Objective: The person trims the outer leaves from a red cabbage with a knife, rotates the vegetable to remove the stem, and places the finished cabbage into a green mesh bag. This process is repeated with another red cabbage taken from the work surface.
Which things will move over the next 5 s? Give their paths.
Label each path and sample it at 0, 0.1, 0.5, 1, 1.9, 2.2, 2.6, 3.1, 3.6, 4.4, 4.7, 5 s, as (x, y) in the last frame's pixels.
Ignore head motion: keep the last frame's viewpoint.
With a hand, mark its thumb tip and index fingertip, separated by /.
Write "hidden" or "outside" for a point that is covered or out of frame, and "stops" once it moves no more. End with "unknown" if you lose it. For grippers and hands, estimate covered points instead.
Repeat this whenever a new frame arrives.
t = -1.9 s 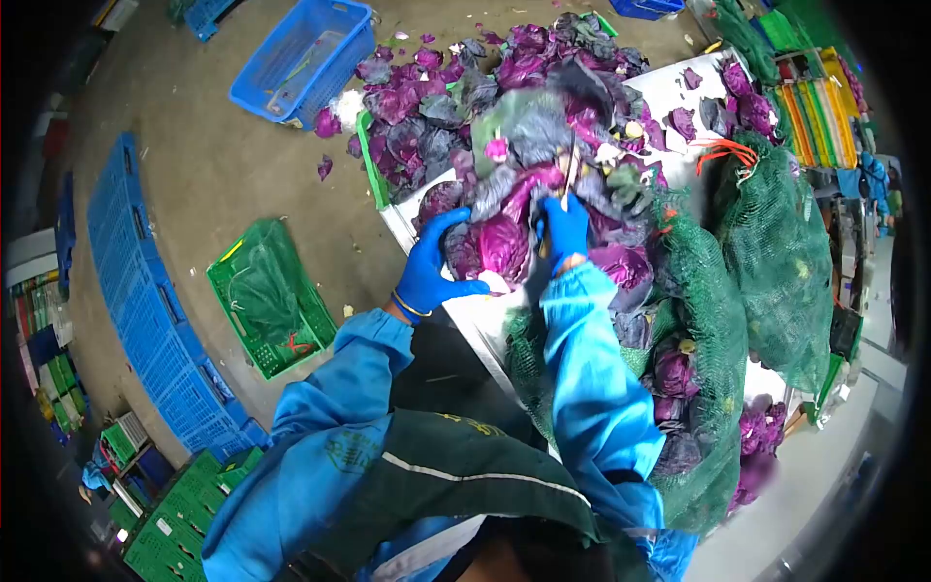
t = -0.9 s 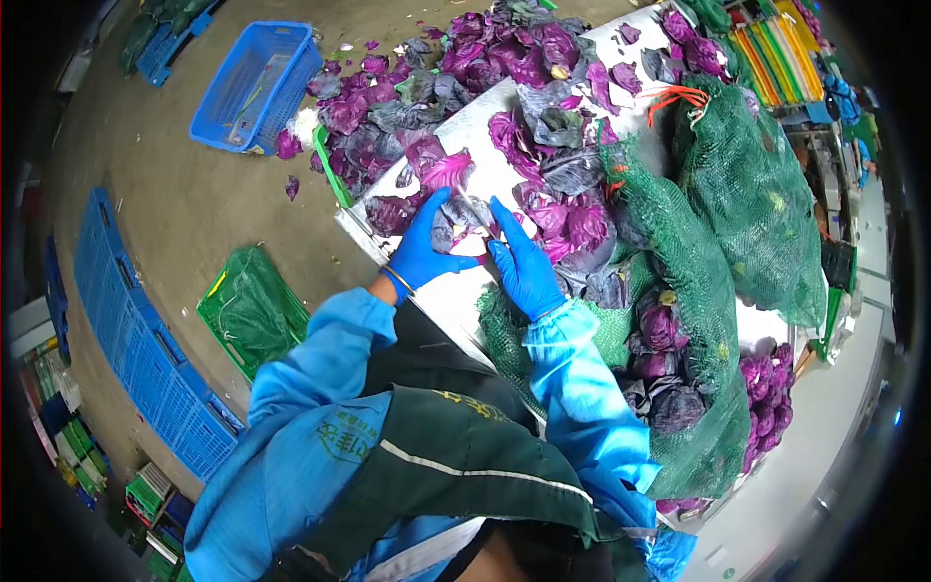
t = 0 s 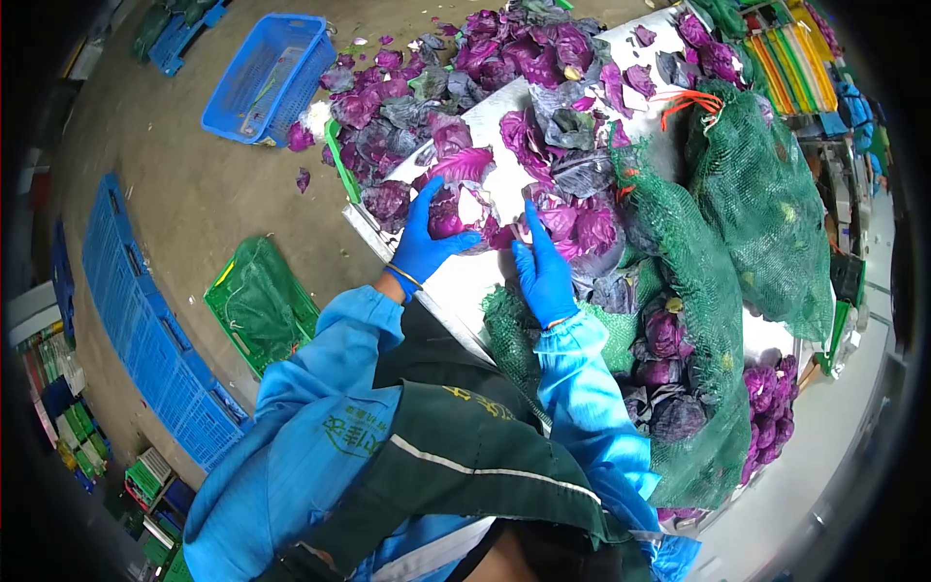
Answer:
knife with wooden handle: (521, 226) (488, 229) (482, 209) (524, 232) (557, 199) (481, 208) (539, 213) (545, 247) (513, 231) (605, 235) (502, 254) (518, 269)
red cabbage: (460, 215) (459, 218) (458, 221) (447, 223) (452, 235) (448, 240) (474, 232) (499, 248) (503, 259) (469, 261) (475, 266) (483, 270)
left hand: (470, 237)/(438, 178) (470, 241)/(445, 179) (466, 251)/(448, 181) (457, 243)/(420, 188) (455, 274)/(437, 198) (458, 263)/(439, 199) (480, 259)/(471, 194) (496, 286)/(495, 213) (497, 292)/(510, 222) (465, 298)/(468, 222) (472, 304)/(476, 225) (479, 308)/(485, 229)
right hand: (522, 241)/(540, 206) (506, 248)/(519, 202) (491, 228)/(497, 193) (521, 236)/(524, 218) (531, 218)/(554, 194) (473, 240)/(475, 232) (515, 247)/(511, 237) (524, 262)/(547, 224) (529, 267)/(535, 234) (584, 256)/(597, 240) (492, 291)/(513, 261) (508, 287)/(518, 267)

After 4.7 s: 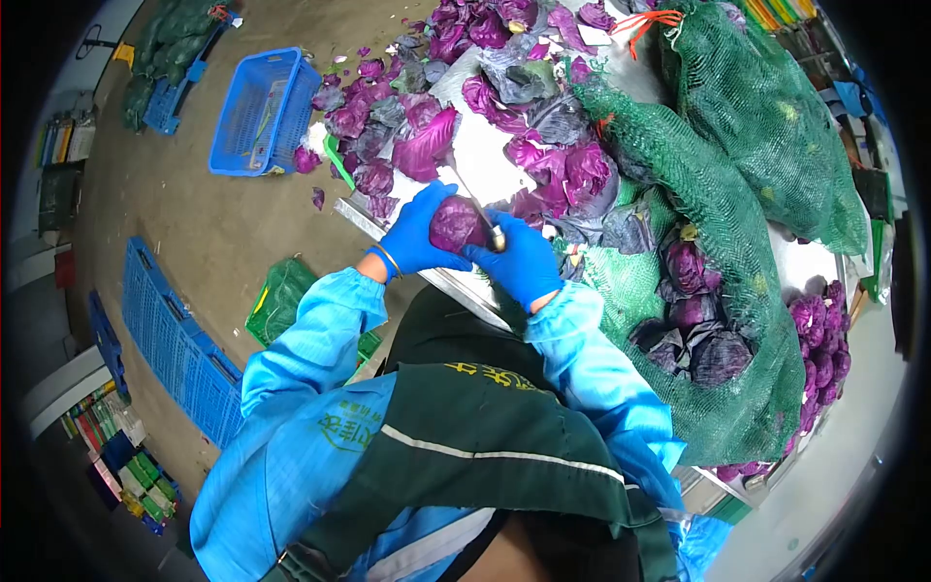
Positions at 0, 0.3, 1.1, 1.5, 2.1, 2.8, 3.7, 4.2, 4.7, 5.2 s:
knife with wooden handle: (479, 208) (502, 221) (487, 186) (513, 170) (550, 192) (594, 171) (511, 187) (568, 169) (503, 145) (520, 236)
red cabbage: (458, 227) (466, 229) (451, 198) (466, 203) (446, 191) (431, 187) (447, 182) (442, 187) (451, 184) (459, 190)
left hand: (463, 265)/(451, 187) (472, 268)/(459, 189) (473, 235)/(436, 162) (477, 240)/(453, 166) (465, 226)/(422, 160) (421, 200)/(427, 171) (475, 223)/(412, 149) (426, 199)/(436, 174) (460, 207)/(420, 165) (411, 202)/(437, 166)
right hand: (475, 246)/(493, 213) (495, 241)/(503, 219) (472, 200)/(490, 167) (493, 178)/(495, 169) (524, 196)/(541, 183) (574, 201)/(586, 187) (484, 208)/(495, 205) (543, 193)/(552, 182) (494, 202)/(504, 183) (500, 197)/(503, 203)

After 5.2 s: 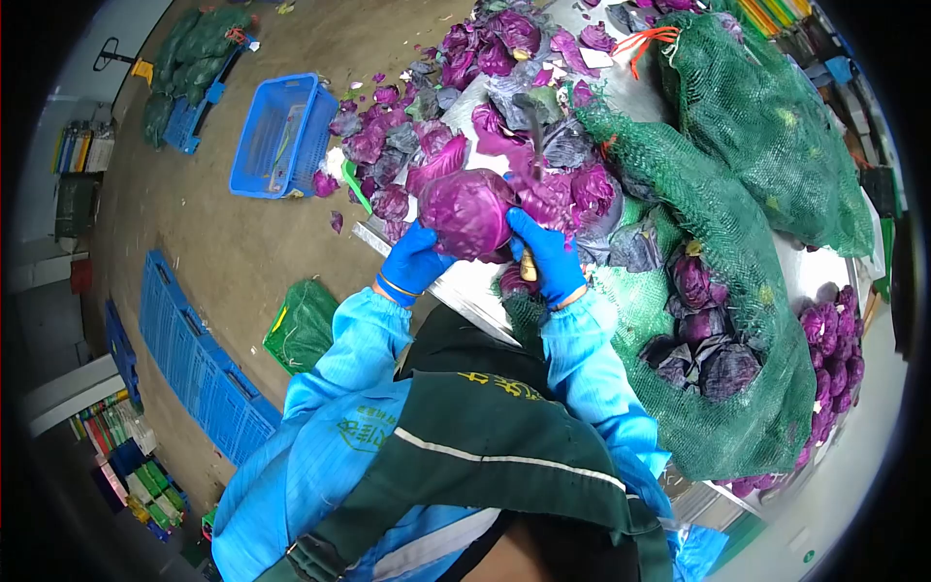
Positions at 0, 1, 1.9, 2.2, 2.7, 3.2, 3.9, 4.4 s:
knife with wooden handle: (527, 256) (596, 181) (526, 170) (567, 215) (483, 228) (487, 228) (501, 223) (532, 217)
red cabbage: (468, 214) (447, 206) (459, 203) (452, 197) (444, 191) (443, 192) (444, 186) (486, 209)
left hand: (424, 225)/(448, 191) (398, 197)/(447, 182) (422, 219)/(438, 181) (416, 214)/(424, 174) (446, 213)/(410, 160) (451, 221)/(409, 165) (451, 213)/(405, 164) (483, 264)/(452, 150)
right hand: (506, 219)/(511, 225) (575, 183)/(560, 181) (505, 223)/(511, 198) (551, 216)/(565, 193) (500, 272)/(505, 233) (502, 271)/(509, 237) (506, 267)/(514, 240) (538, 220)/(507, 221)

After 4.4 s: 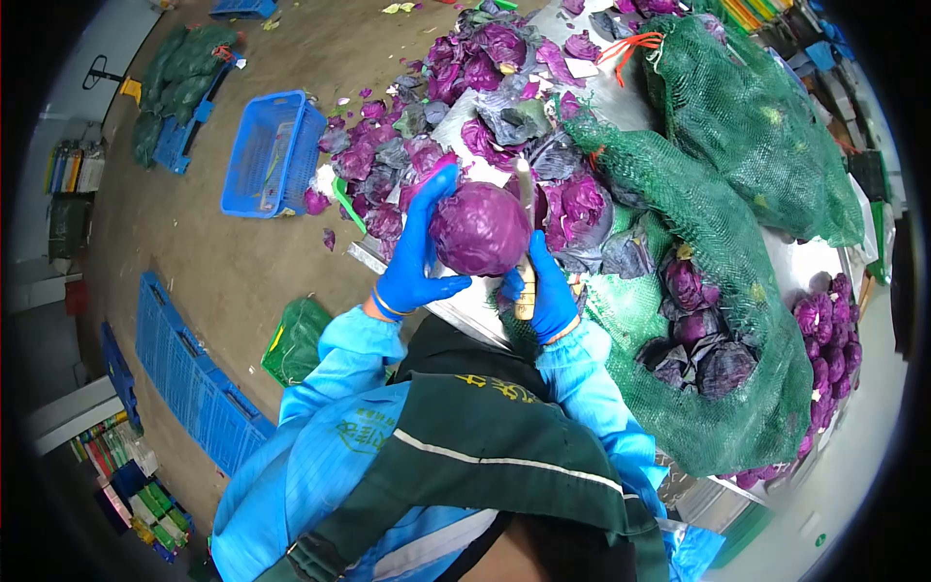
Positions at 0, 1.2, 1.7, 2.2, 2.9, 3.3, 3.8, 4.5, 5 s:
knife with wooden handle: (525, 233) (723, 522) (749, 501) (768, 484) (523, 228) (534, 190) (543, 154) (464, 229) (465, 196)
red cabbage: (480, 228) (753, 515) (751, 487) (788, 479) hidden hidden hidden hidden hidden
red cabbage: (724, 368) (685, 384) (706, 436) (687, 404) (431, 265) (420, 229) (416, 256) (430, 220) (404, 227)
left hand: (480, 283)/(446, 173) (666, 369)/(675, 345) (668, 413)/(689, 400) (663, 401)/(680, 367) (443, 302)/(433, 216) (460, 255)/(410, 208) (453, 271)/(403, 234) (448, 248)/(417, 194) (403, 260)/(391, 196)
right hand: (532, 236)/(501, 237) (741, 530)/(740, 522) (750, 499)/(750, 488) (783, 487)/(789, 477) (492, 242)/(508, 175) (450, 196)/(460, 173) (511, 168)/(537, 136) (469, 257)/(475, 247) (460, 222)/(469, 185)

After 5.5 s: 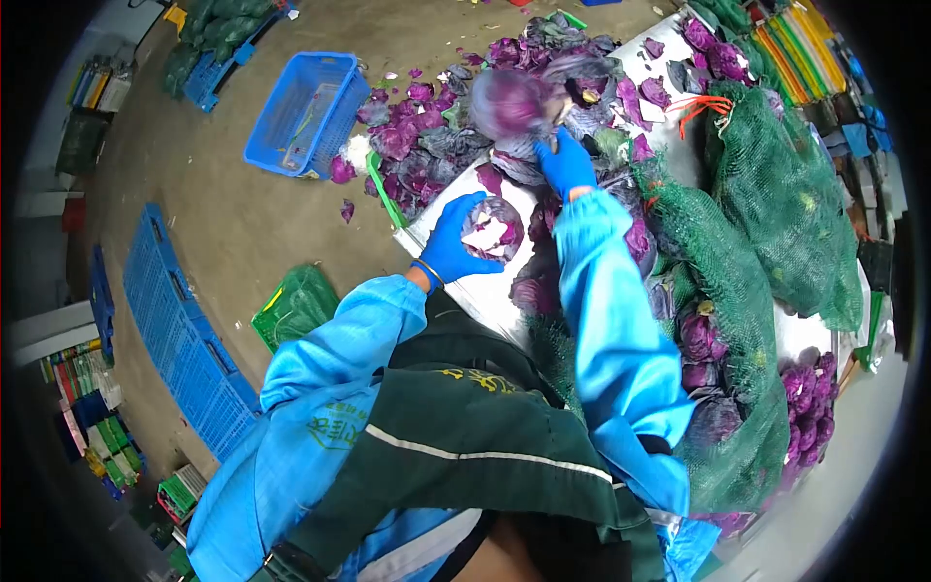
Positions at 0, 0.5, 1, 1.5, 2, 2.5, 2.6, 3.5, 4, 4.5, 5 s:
knife with wooden handle: (554, 131) (508, 202) (525, 169) (542, 167) (521, 231) (566, 221) (541, 220) (536, 214) (547, 211) (545, 231) (550, 169)
red cabbage: (490, 230) (506, 228) (500, 236) (509, 246) (489, 238) (492, 233) (497, 233) (501, 233) (501, 233) (499, 225) (495, 228)
left hand: (500, 270)/(482, 195) (520, 235)/(498, 186) (506, 259)/(482, 196) (511, 279)/(501, 198) (504, 240)/(470, 208) (490, 242)/(475, 203) (499, 246)/(481, 202) (503, 258)/(507, 197) (500, 240)/(496, 182) (503, 231)/(494, 184) (498, 244)/(490, 190)
right hand: (535, 141)/(554, 126) (534, 229)/(526, 190) (539, 196)/(534, 179) (542, 181)/(544, 173) (520, 250)/(543, 216) (562, 232)/(585, 204) (529, 248)/(561, 217) (529, 246)/(545, 210) (536, 248)/(541, 252) (538, 249)/(562, 210) (548, 196)/(554, 189)

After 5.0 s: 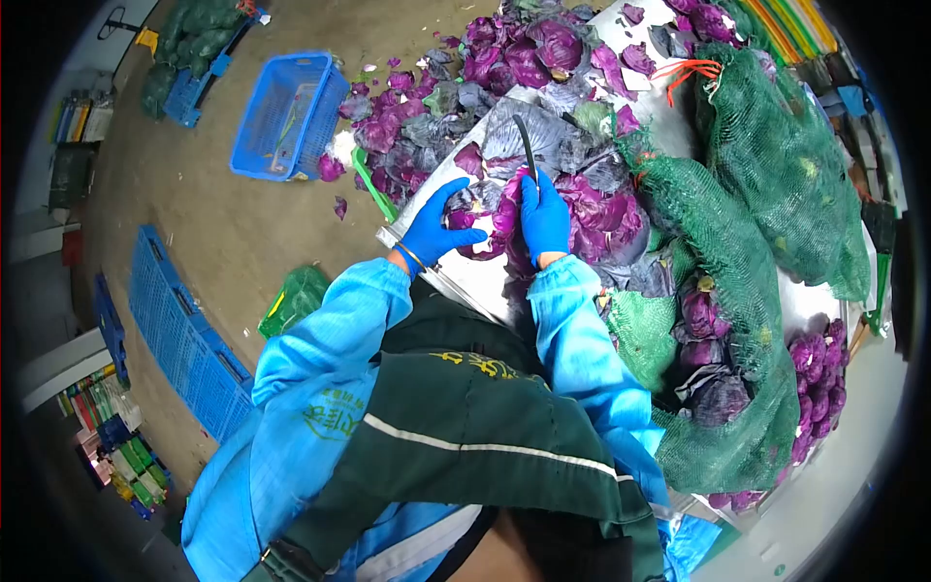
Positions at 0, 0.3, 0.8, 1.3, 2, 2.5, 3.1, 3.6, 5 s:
knife with wooden handle: (528, 153) (562, 189) (517, 171) (560, 153) (570, 178) (537, 183) (553, 182) (573, 191) (537, 186)
red cabbage: (476, 220) (474, 215) (489, 216) (492, 217) (498, 218) (495, 217) (496, 214) (479, 217) (486, 217)
left hand: (481, 236)/(467, 181) (467, 220)/(448, 192) (493, 234)/(483, 171) (473, 238)/(460, 202) (490, 248)/(481, 193) (488, 250)/(473, 195) (476, 241)/(461, 191) (488, 234)/(471, 183) (491, 211)/(459, 193)
right hand: (528, 181)/(535, 173) (554, 213)/(575, 192) (511, 192)/(518, 162) (539, 179)/(561, 160) (543, 185)/(551, 179) (531, 211)/(541, 195) (535, 221)/(538, 211) (547, 208)/(574, 182) (516, 230)/(531, 212)

